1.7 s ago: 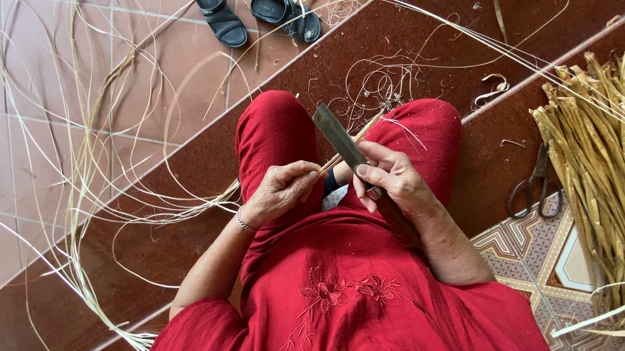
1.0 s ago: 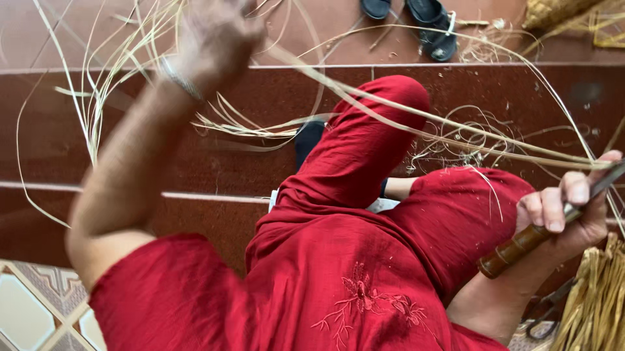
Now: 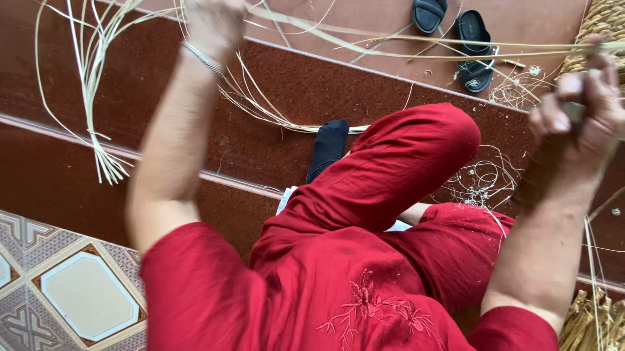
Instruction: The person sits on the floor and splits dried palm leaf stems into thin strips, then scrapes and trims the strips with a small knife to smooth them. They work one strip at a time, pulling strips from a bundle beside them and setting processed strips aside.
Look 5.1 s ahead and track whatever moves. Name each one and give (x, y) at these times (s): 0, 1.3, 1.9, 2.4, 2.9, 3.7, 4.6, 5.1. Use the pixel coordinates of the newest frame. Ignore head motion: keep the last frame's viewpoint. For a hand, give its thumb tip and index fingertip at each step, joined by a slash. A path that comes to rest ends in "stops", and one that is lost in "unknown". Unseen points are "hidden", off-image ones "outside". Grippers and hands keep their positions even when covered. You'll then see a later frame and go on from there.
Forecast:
knife with wooden handle: (561, 132) (450, 183) (453, 192) (535, 215) (554, 208) (497, 204) (516, 227) (497, 227)
thin split palm strip: (400, 45) (344, 129) (357, 134) hidden hidden hidden hidden hidden
few long pale palm strips: (589, 239) (589, 239) (589, 239) (589, 239) outside outside outside (601, 239)
left hand: (241, 24)/(241, 24) (309, 140)/(322, 118) (288, 141)/(297, 127) (290, 118)/(295, 109) (282, 33)/(289, 28) (470, 143)/(474, 138) (470, 135)/(473, 130) (465, 146)/(465, 143)
right hand: (596, 82)/(593, 66) (461, 156)/(453, 147) (468, 167)/(461, 157) (575, 198)/(560, 191) (601, 197)/(598, 194) (516, 200)/(522, 169) (532, 226)/(533, 197) (500, 219)/(539, 206)

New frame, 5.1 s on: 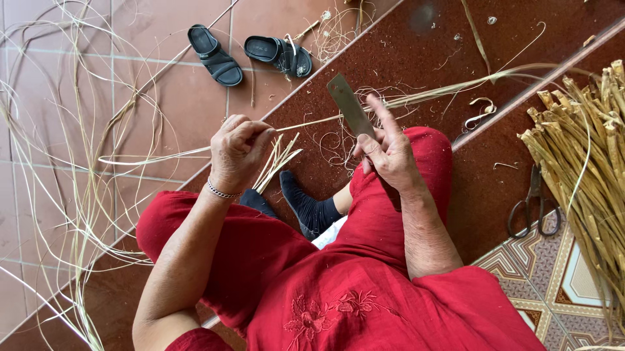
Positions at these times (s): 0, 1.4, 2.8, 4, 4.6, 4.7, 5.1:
knife with wooden handle: (369, 141) (442, 136) (474, 118) (425, 149) (401, 152) (397, 160) (426, 149)
few long pale palm strips: (337, 117) (380, 106) (377, 111) (345, 93) (334, 110) (327, 94) (335, 99)
left hand: (272, 131)/(268, 130) (249, 138)/(248, 136) (227, 151)/(226, 147) (282, 133)/(284, 124) (292, 131)/(294, 120) (284, 123)/(285, 113) (283, 126)/(284, 117)
right hand: (361, 136)/(374, 97) (458, 122)/(461, 89) (475, 101)/(497, 70) (456, 125)/(417, 104) (422, 118)/(383, 101) (416, 128)/(378, 112) (452, 118)/(414, 98)

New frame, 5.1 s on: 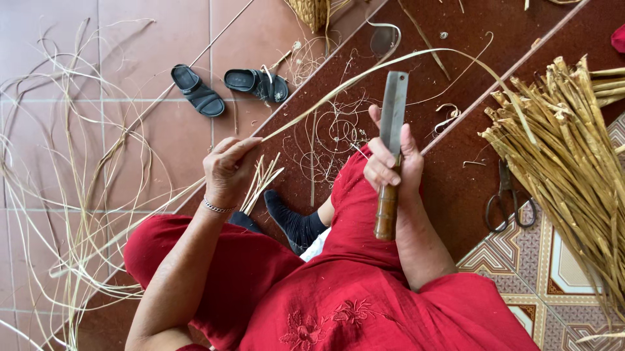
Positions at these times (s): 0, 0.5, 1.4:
knife with wooden handle: (390, 156) (334, 169) (328, 170)
few long pale palm strips: (298, 119) (306, 138) (299, 146)
left hand: (258, 148)/(257, 140) (282, 159)/(280, 144) (282, 149)/(276, 131)
right hand: (409, 126)/(372, 111) (344, 137)/(308, 133) (332, 144)/(305, 142)

